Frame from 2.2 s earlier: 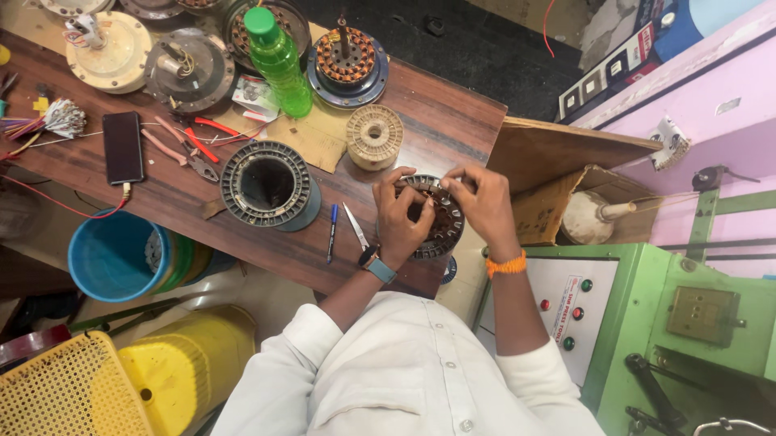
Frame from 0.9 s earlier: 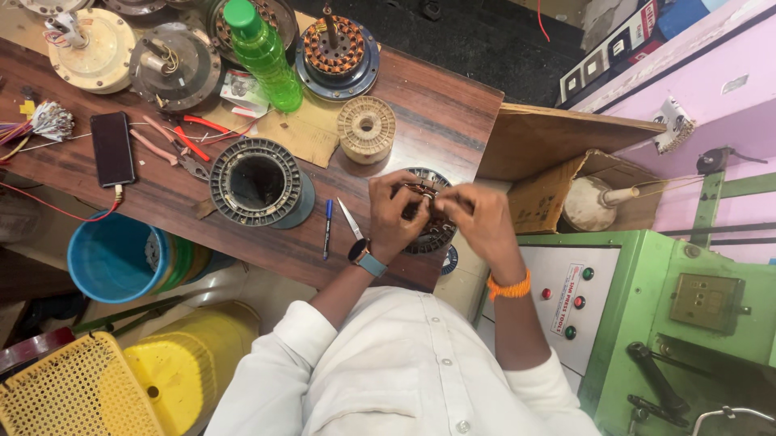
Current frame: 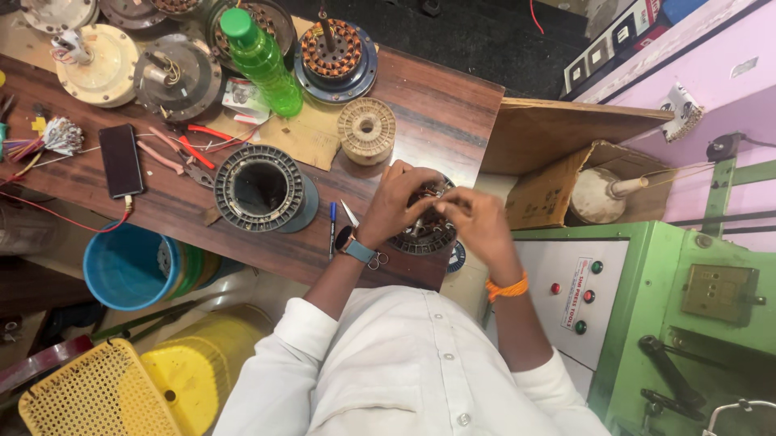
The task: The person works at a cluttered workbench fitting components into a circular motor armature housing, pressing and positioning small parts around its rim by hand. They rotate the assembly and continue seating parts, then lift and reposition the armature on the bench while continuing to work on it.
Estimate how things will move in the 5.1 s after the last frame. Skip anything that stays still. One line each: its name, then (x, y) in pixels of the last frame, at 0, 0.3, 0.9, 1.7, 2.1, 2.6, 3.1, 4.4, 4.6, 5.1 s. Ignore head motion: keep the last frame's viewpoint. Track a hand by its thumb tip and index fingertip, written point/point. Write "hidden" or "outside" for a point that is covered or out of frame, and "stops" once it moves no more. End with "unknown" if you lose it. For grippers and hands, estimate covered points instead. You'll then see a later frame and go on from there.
left hand: (435, 203)/(438, 181) (425, 201)/(419, 198) (437, 208)/(434, 167) (425, 206)/(417, 207) (436, 210)/(426, 188) (440, 204)/(437, 180) (422, 203)/(414, 201) (443, 213)/(443, 180) (440, 211)/(441, 186) (422, 201)/(412, 202)
right hand: (440, 205)/(443, 200) (439, 208)/(442, 199) (459, 190)/(459, 191) (440, 185)/(445, 179) (436, 180)/(437, 183) (447, 204)/(447, 199) (443, 195)/(447, 189) (453, 203)/(457, 199) (441, 214)/(446, 207) (434, 173)/(436, 172)

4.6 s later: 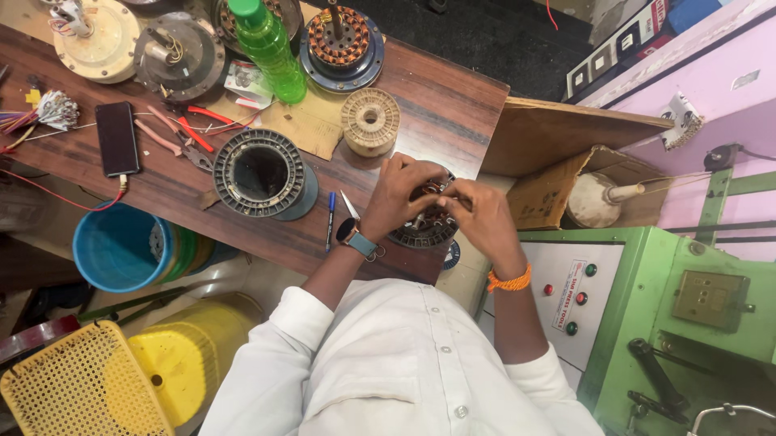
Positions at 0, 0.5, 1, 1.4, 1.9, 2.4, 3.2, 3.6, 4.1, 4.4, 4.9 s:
left hand: (439, 201)/(441, 175) (422, 189)/(412, 190) (435, 200)/(427, 150) (431, 198)/(429, 185) (424, 193)/(414, 193) (441, 197)/(437, 152) (439, 207)/(439, 193) (432, 191)/(421, 193) (428, 184)/(419, 182) (436, 191)/(434, 149) (433, 193)/(440, 169)
right hand: (440, 202)/(446, 196) (435, 163)/(438, 162) (457, 187)/(458, 187) (424, 215)/(428, 208) (431, 165)/(431, 166) (464, 185)/(464, 187) (438, 213)/(439, 205) (438, 169)/(440, 167) (434, 164)/(434, 168) (452, 169)/(452, 173) (433, 204)/(437, 197)

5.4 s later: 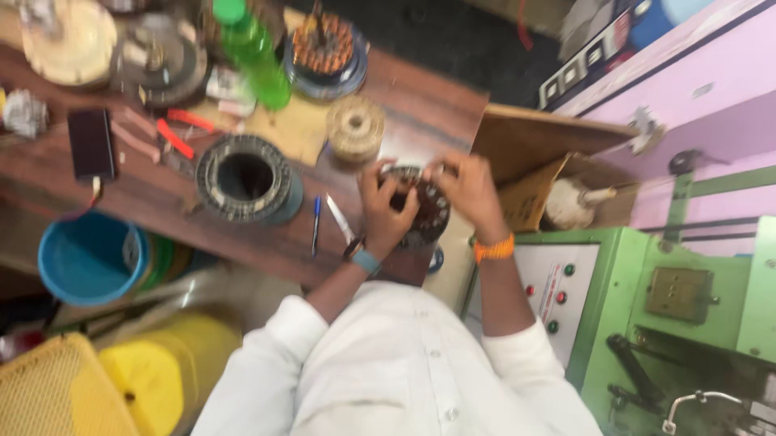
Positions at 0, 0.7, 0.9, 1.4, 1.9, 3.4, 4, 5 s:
left hand: (413, 194)/(403, 188) (431, 201)/(427, 163) (430, 196)/(428, 157) (434, 200)/(431, 191) (418, 196)/(410, 195) (429, 195)/(437, 175) (430, 216)/(429, 198) (429, 181)/(429, 168)
right hand: (431, 173)/(432, 169) (455, 186)/(453, 188) (449, 193)/(450, 188) (432, 213)/(437, 205) (433, 168)/(436, 168) (433, 214)/(434, 209) (433, 233)/(437, 224) (442, 167)/(440, 167)

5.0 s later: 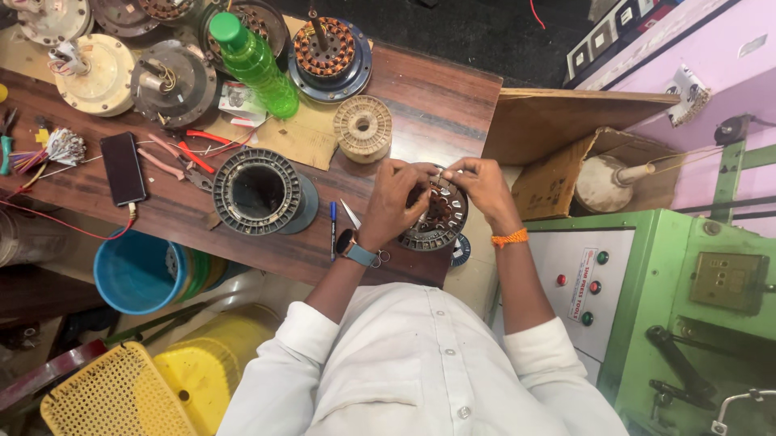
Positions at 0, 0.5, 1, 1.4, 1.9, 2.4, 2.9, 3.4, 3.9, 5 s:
copper-wound motor armature with shaft: (435, 203) (431, 207) (434, 205) (436, 206) (432, 207) (431, 212) (431, 209) (404, 203) (401, 205) (429, 207)
left hand: (430, 194)/(428, 181) (440, 202)/(445, 181) (426, 199)/(417, 199) (435, 203)/(427, 188) (438, 208)/(440, 179) (422, 206)/(415, 209) (424, 231)/(417, 218) (381, 217)/(375, 207) (392, 181)/(397, 172) (411, 229)/(445, 198)
right hand: (445, 174)/(444, 175) (445, 205)/(447, 200) (440, 172)/(446, 169) (445, 175)/(448, 177) (446, 206)/(446, 200) (440, 214)/(449, 208) (455, 221)/(461, 218) (423, 271)/(430, 266) (403, 294)/(409, 289) (463, 295)/(466, 297)

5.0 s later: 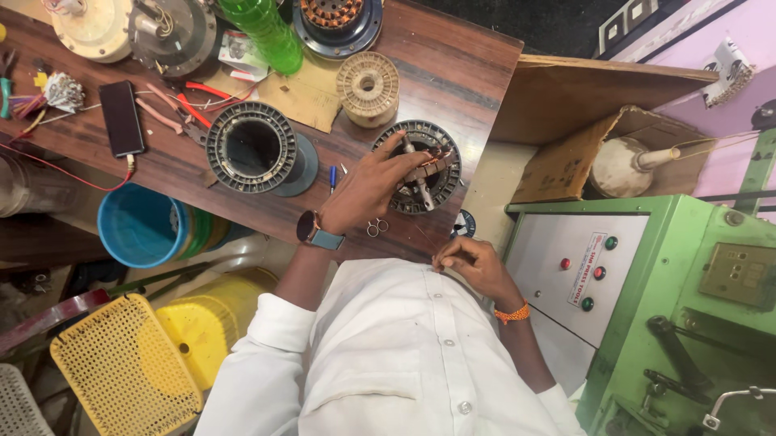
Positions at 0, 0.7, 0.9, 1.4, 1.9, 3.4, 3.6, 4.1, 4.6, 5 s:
left hand: (392, 186)/(427, 154) (384, 225)/(393, 215) (384, 238)/(392, 228) (378, 252)/(389, 243) (376, 204)/(369, 174) (397, 207)/(386, 192) (392, 189)/(381, 191) (397, 200)/(387, 201) (402, 206)/(394, 178) (391, 215)/(402, 200)
right hand: (443, 260)/(446, 263) (450, 247)/(439, 249) (440, 216)/(430, 213) (385, 199)/(378, 201) (390, 199)/(396, 197) (401, 232)/(403, 228) (416, 226)/(421, 225) (400, 158)/(407, 159) (404, 149)/(411, 152) (407, 154)/(413, 159)

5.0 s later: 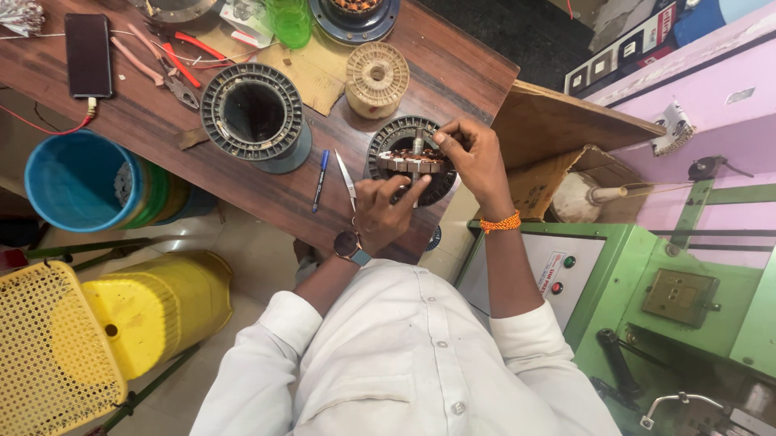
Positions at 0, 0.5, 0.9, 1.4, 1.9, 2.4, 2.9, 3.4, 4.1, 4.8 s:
copper-wound motor armature with shaft: (415, 162) (423, 164) (432, 169) (439, 169) (448, 171) (446, 170) (446, 169) (447, 170) (452, 170) (452, 164)
left hand: (406, 195)/(425, 178) (420, 197)/(441, 181) (427, 204)/(444, 186) (447, 214)/(469, 215) (454, 189)/(454, 140) (449, 188)/(433, 130) (449, 186)/(458, 160) (447, 185)/(453, 159) (462, 194)/(451, 157) (442, 193)/(446, 167)
right hand: (436, 135)/(439, 142) (447, 139)/(447, 145) (459, 144)/(457, 149) (464, 145)/(462, 150) (469, 149)/(466, 152) (468, 164)/(464, 154) (465, 162)/(460, 147) (459, 161)/(455, 146) (471, 165)/(468, 150) (458, 223)/(456, 208)

